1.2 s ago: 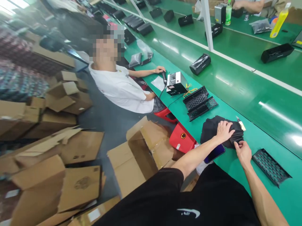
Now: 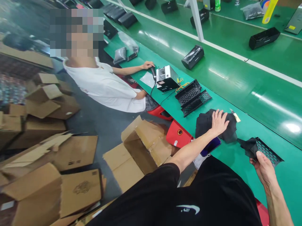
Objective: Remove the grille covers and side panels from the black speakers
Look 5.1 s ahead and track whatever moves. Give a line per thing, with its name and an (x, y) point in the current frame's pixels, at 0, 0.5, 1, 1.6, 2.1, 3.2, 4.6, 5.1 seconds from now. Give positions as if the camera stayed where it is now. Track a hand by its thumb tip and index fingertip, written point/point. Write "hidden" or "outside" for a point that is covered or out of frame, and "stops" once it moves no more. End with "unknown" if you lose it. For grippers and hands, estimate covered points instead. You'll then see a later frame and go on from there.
black perforated curved grille panel: (267, 153) (267, 153) (267, 153) (267, 153) (260, 154) (277, 163) (276, 154) (281, 153)
black mesh fabric sheet: (250, 148) (252, 155) (269, 171) (270, 160) (263, 154) (282, 164) (277, 154) (281, 153)
black mesh fabric sheet: hidden hidden (237, 140) (233, 130) stops
left hand: (229, 123)/(228, 115) (232, 136)/(230, 136) (231, 135)/(236, 130) (264, 155)/(265, 156) (251, 142)/(252, 138) (264, 145)/(260, 141) (261, 141)/(265, 137) (265, 139)/(266, 137)
right hand: (256, 151)/(252, 154) (266, 160)/(261, 158) (281, 173)/(270, 165) (272, 165)/(270, 166) (271, 159)/(274, 160) (291, 169)/(292, 171) (290, 163)/(289, 163) (293, 163)/(291, 162)

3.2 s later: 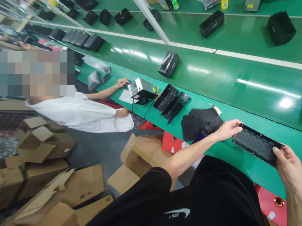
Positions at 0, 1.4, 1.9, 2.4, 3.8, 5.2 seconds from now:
black perforated curved grille panel: (258, 145) (262, 135) (268, 132) stops
black perforated curved grille panel: (176, 107) (176, 107) (176, 107) (176, 107) (236, 122) (239, 124)
black mesh fabric sheet: (258, 146) (261, 135) (268, 133) stops
black mesh fabric sheet: (215, 124) (215, 124) (215, 124) (215, 124) (238, 152) (237, 125)
left hand: (245, 130)/(243, 127) (247, 126)/(251, 121) (252, 123)/(254, 121) (224, 125)/(226, 125) (234, 130)/(237, 126) (231, 125)/(227, 124)
right hand: (273, 147)/(276, 147) (278, 139)/(279, 139) (284, 138)/(283, 137) (271, 143)/(272, 146) (253, 155)/(254, 159) (245, 121)/(251, 121)

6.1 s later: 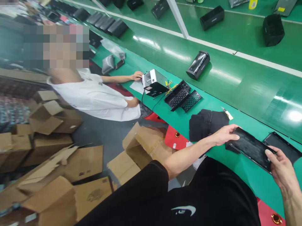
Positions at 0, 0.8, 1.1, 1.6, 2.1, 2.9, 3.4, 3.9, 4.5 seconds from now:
black perforated curved grille panel: (252, 149) (261, 172) (265, 175) (266, 175) (265, 171) (266, 168) (276, 169) (263, 164) (263, 164)
black perforated curved grille panel: (191, 101) (191, 101) (191, 101) (191, 101) (191, 101) (191, 101) (191, 101) (191, 101) (199, 103)
black mesh fabric sheet: (252, 149) (260, 172) (264, 174) (264, 175) (264, 171) (265, 169) (275, 169) (263, 164) (263, 164)
left hand: (242, 141)/(241, 131) (241, 152)/(248, 144) (245, 152)/(250, 146) (246, 153)/(250, 147) (244, 151)/(249, 147) (245, 148)/(250, 147) (255, 151)/(255, 146) (225, 136)/(228, 134) (199, 112)/(201, 111)
right hand: (266, 150)/(268, 147) (274, 168)/(273, 165) (277, 173)/(275, 168) (276, 174)/(276, 173) (276, 173)/(279, 175) (274, 173)/(275, 175) unknown

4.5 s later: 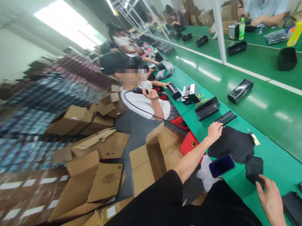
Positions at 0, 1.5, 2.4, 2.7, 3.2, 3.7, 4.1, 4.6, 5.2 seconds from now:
black perforated curved grille panel: (226, 119) (278, 164) (277, 165) (286, 178) (294, 210) outside outside outside outside
black mesh fabric sheet: (255, 170) (276, 186) (276, 167) (286, 179) (296, 213) outside outside outside outside
left hand: (224, 128)/(225, 127) (268, 167)/(264, 167) (266, 151)/(263, 151) (272, 160)/(270, 154) (284, 181)/(278, 173) (288, 196)/(279, 179) (289, 205)/(282, 185) stops
right hand: (257, 181)/(257, 177) (296, 196)/(295, 199) (295, 167)/(295, 170) outside outside outside outside outside outside

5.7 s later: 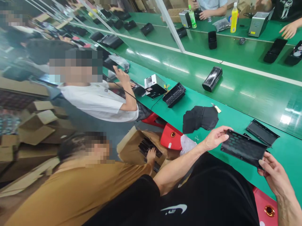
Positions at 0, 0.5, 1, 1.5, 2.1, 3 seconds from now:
left hand: (231, 137)/(233, 132) (229, 136)/(232, 130) (229, 135)/(232, 130) (230, 136)/(232, 130) (230, 134)/(231, 130) (223, 128)/(227, 129)
right hand: (260, 159)/(259, 153) (265, 159)/(264, 153) (261, 157)/(262, 152) (256, 156)/(259, 157) (257, 153)/(259, 155) (256, 150)/(256, 153)

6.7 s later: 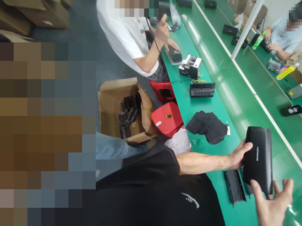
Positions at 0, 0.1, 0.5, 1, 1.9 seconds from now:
black speaker housing with white logo: (258, 161) (259, 158) (263, 175) (251, 176) (255, 178)
left hand: (253, 146)/(254, 141) (254, 148)/(253, 140) (258, 156)/(268, 138) (252, 156)/(247, 143) (246, 163)/(246, 151)
right hand: (247, 172)/(279, 168) (248, 172)/(279, 176) (260, 194)/(278, 192) (267, 189)/(267, 181) (244, 188)/(265, 180)

